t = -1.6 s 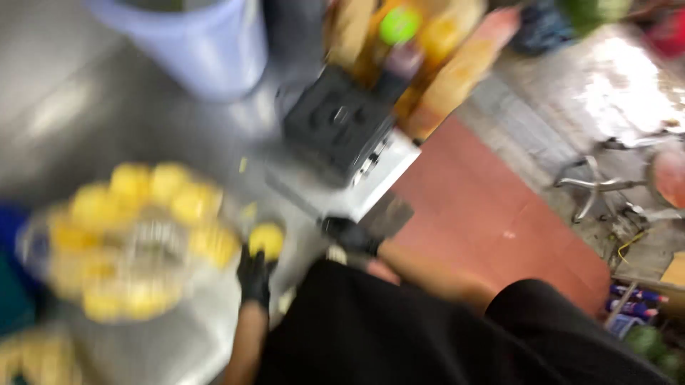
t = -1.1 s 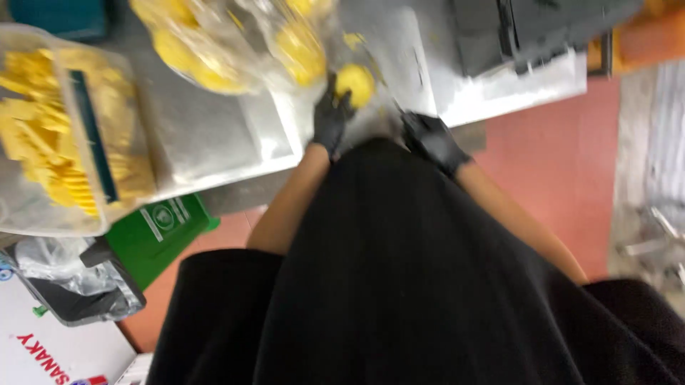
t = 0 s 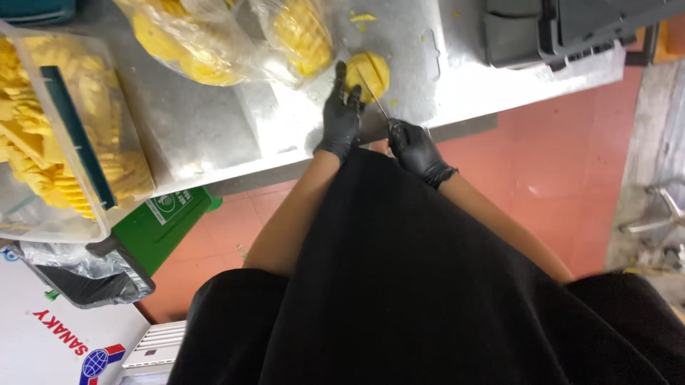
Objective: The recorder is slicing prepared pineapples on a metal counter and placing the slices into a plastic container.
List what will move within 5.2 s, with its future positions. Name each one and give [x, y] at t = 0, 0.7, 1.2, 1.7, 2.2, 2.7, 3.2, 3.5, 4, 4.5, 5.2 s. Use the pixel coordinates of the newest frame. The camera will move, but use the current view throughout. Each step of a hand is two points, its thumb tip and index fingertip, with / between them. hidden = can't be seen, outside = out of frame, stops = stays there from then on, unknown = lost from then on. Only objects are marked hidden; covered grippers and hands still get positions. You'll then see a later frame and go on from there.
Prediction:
long kitchen knife: [378, 104] [384, 113] [426, 94] [383, 89] [373, 101] [390, 124] [403, 93] [422, 29] [401, 15] [470, 38] [491, 46]
peeled pineapple: [367, 77] [377, 83] [369, 84] [370, 82] [370, 81] [382, 79] [373, 68] [268, 53] outside stops
clear plastic bag of pineapples: [225, 34] [225, 34] [225, 34] [225, 34] [225, 34] [225, 34] [225, 34] [225, 34] [225, 34] [248, 16] [223, 20]
left hand: [358, 87]/[341, 61] [389, 89]/[388, 75] [357, 59]/[358, 52] [348, 65]/[352, 57] [344, 64]/[347, 53] [393, 91]/[391, 55] [382, 60]/[360, 42] [242, 53]/[220, 37] outside [281, 8]/[282, 5] [318, 31]/[279, 2]
right hand: [393, 124]/[391, 134] [388, 122]/[382, 116] [438, 130]/[435, 143] [397, 125]/[393, 142] [388, 133]/[384, 139] [388, 125]/[386, 138] [421, 125]/[415, 143] [438, 74]/[433, 113] [416, 64]/[405, 89] [462, 96]/[440, 121] [478, 99]/[457, 130]

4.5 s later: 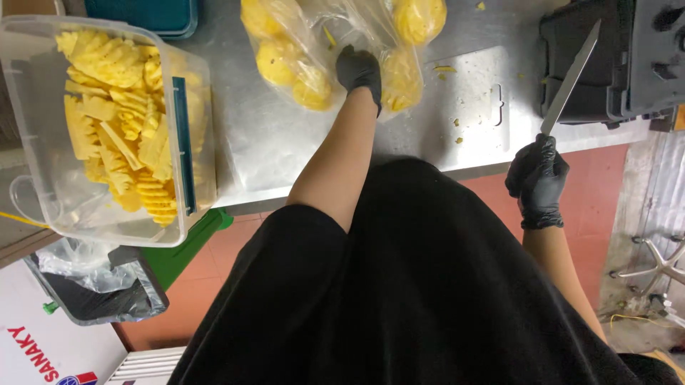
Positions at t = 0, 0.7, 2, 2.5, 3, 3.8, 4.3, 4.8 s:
long kitchen knife: [565, 91] [581, 99] [487, 124] [479, 124] [471, 115] [460, 141] [460, 124] [464, 134]
peeled pineapple: [400, 79] [404, 74] [454, 112] [455, 112] [458, 103] [454, 86] [444, 92] [468, 100]
clear plastic bag of pineapples: [337, 51] [334, 53] [350, 59] stops
left hand: [364, 48]/[363, 46] [411, 71]/[383, 44] [446, 92]/[454, 101] [442, 87]/[438, 81] [442, 73]/[440, 79] [477, 91]/[441, 74] [423, 70]/[425, 64] [494, 106]/[502, 80]
right hand: [553, 136]/[525, 156] [566, 140]/[539, 165] [495, 140]/[489, 163] [494, 153]/[481, 156] [483, 139]/[478, 162] [476, 168]/[470, 179] [471, 144]/[462, 147] [468, 138]/[463, 149]

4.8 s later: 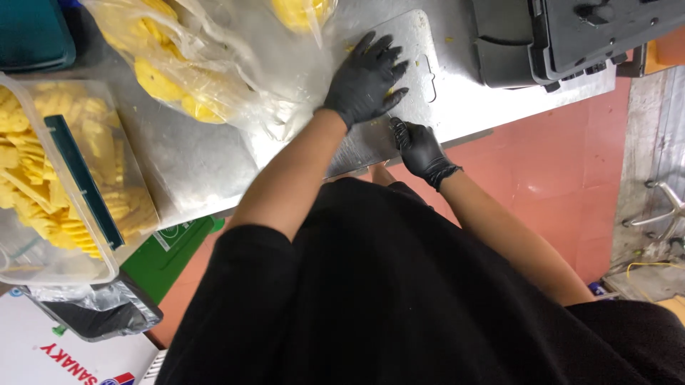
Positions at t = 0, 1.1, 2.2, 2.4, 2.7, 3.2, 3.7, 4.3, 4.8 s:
long kitchen knife: [391, 120] [388, 100] [391, 130] [392, 130] [402, 140] [403, 75] [407, 20] [377, 35] [447, 66]
peeled pineapple: [377, 86] [377, 77] [383, 83] [385, 80] [379, 79] [368, 66] [18, 191] [4, 145] [4, 145]
peeled pineapple: [303, 10] [303, 10] [303, 10] [303, 10] [303, 10] [303, 10] [303, 10] [303, 10] outside
clear plastic bag of pineapples: [214, 59] [214, 59] [214, 59] [214, 59] [214, 59] [214, 59] [214, 59] [214, 59] [199, 20]
left hand: [406, 87]/[408, 56] [358, 59]/[357, 47] [411, 92]/[393, 44] [398, 100]/[401, 66] [396, 90]/[393, 58] [361, 54]/[339, 38] outside [199, 66]/[197, 53] outside
right hand: [393, 124]/[395, 136] [403, 131]/[398, 154] [393, 131]/[392, 152] [389, 128]/[390, 146] [417, 157]/[416, 170] [412, 117]/[399, 145] [430, 76]/[418, 106] [389, 103]/[377, 129] [434, 140]/[417, 169]

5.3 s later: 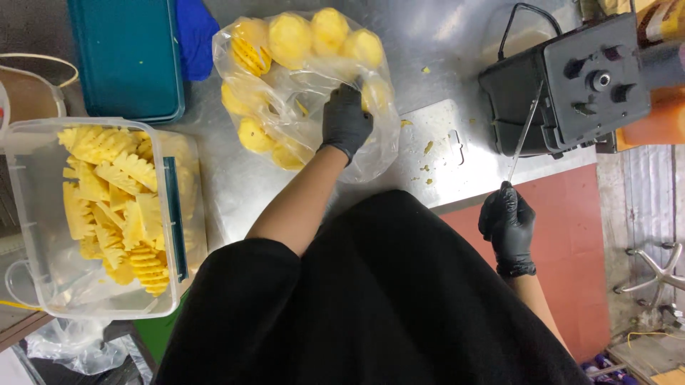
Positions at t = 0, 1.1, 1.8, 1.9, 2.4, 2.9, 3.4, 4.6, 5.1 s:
long kitchen knife: [521, 141] [506, 135] [427, 158] [428, 165] [414, 168] [458, 182] [402, 169] [422, 149] [414, 170]
peeled pineapple: [374, 96] [410, 134] [409, 144] [408, 137] [399, 137] [400, 141] [396, 144] [408, 152] [409, 149]
clear plastic bag of pineapples: [307, 91] [316, 129] stops
left hand: [367, 112]/[357, 84] [421, 155]/[392, 114] [398, 128]/[385, 118] [415, 126]/[388, 119] [416, 134]/[382, 123] [405, 126]/[381, 120] [371, 127]/[379, 128] [396, 136]/[392, 131] [392, 138]/[389, 133]
right hand: [512, 186]/[491, 208] [512, 169]/[500, 193] [444, 181]/[442, 201] [440, 181]/[441, 202] [417, 172]/[417, 193] [470, 202]/[474, 220] [413, 180]/[415, 189] [433, 179]/[429, 189] [422, 185]/[422, 204]

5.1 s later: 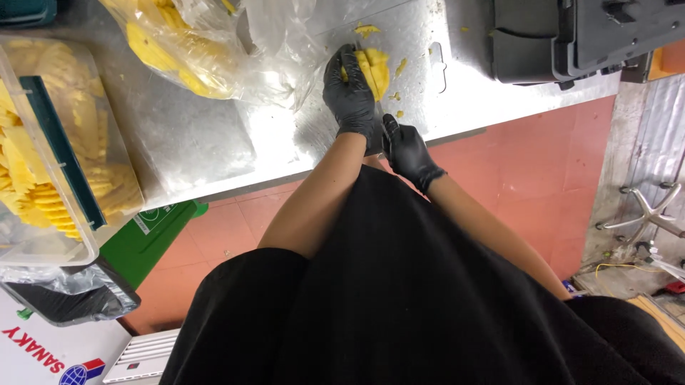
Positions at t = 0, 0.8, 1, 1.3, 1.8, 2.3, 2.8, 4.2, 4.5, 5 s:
long kitchen knife: [378, 102] [376, 114] [387, 126] [384, 124] [452, 104] [442, 61] [479, 86] [395, 20] [376, 89] [96, 27]
peeled pineapple: [369, 74] [372, 79] [372, 75] [373, 73] [367, 71] outside outside hidden hidden hidden
left hand: [349, 56]/[348, 50] [358, 59]/[343, 39] [398, 86]/[381, 55] [389, 84]/[379, 61] [350, 57]/[332, 48] outside [374, 83]/[368, 48] [10, 136]/outside [39, 128]/outside [40, 166]/outside
right hand: [386, 123]/[386, 146] [382, 124]/[385, 148] [385, 127]/[384, 145] [384, 122]/[380, 135] [461, 142]/[453, 166] [452, 102]/[443, 139] [477, 128]/[461, 160] [406, 75]/[406, 111] [356, 96]/[362, 125] [157, 85]/[176, 101]

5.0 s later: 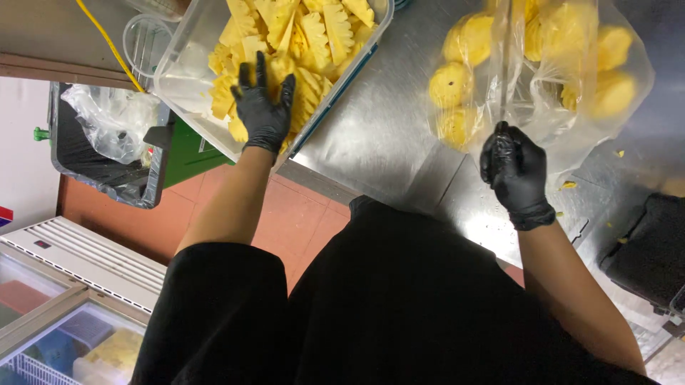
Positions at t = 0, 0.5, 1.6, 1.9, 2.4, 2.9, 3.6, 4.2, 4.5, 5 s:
long kitchen knife: [505, 80] [567, 83] outside outside [623, 236] [569, 233] [510, 233] [532, 230] [524, 242] [526, 250]
peeled pineapple: [606, 94] [606, 94] [574, 87] [560, 99] [622, 238] [557, 221] [532, 205] [526, 205] [572, 226] [564, 226]
clear plastic bag of pineapples: [535, 80] [535, 80] [537, 79] [511, 80] [502, 130] stops
left hand: [291, 79]/[258, 49] [359, 17]/outside [573, 120]/[566, 114] [557, 119]/[543, 102] [582, 237]/[601, 190] [552, 229]/[552, 183] [528, 188]/[519, 177] [512, 182]/[507, 167] [546, 200]/[548, 181] [560, 230]/[566, 216]
right hand: [501, 135]/[489, 147] [541, 138]/[522, 153] [649, 202]/[658, 182] [668, 237]/[663, 218] [612, 265]/[581, 263] [565, 269]/[544, 273] [515, 242]/[508, 238] [537, 257]/[527, 254] [527, 254]/[521, 248] [539, 267]/[531, 265]

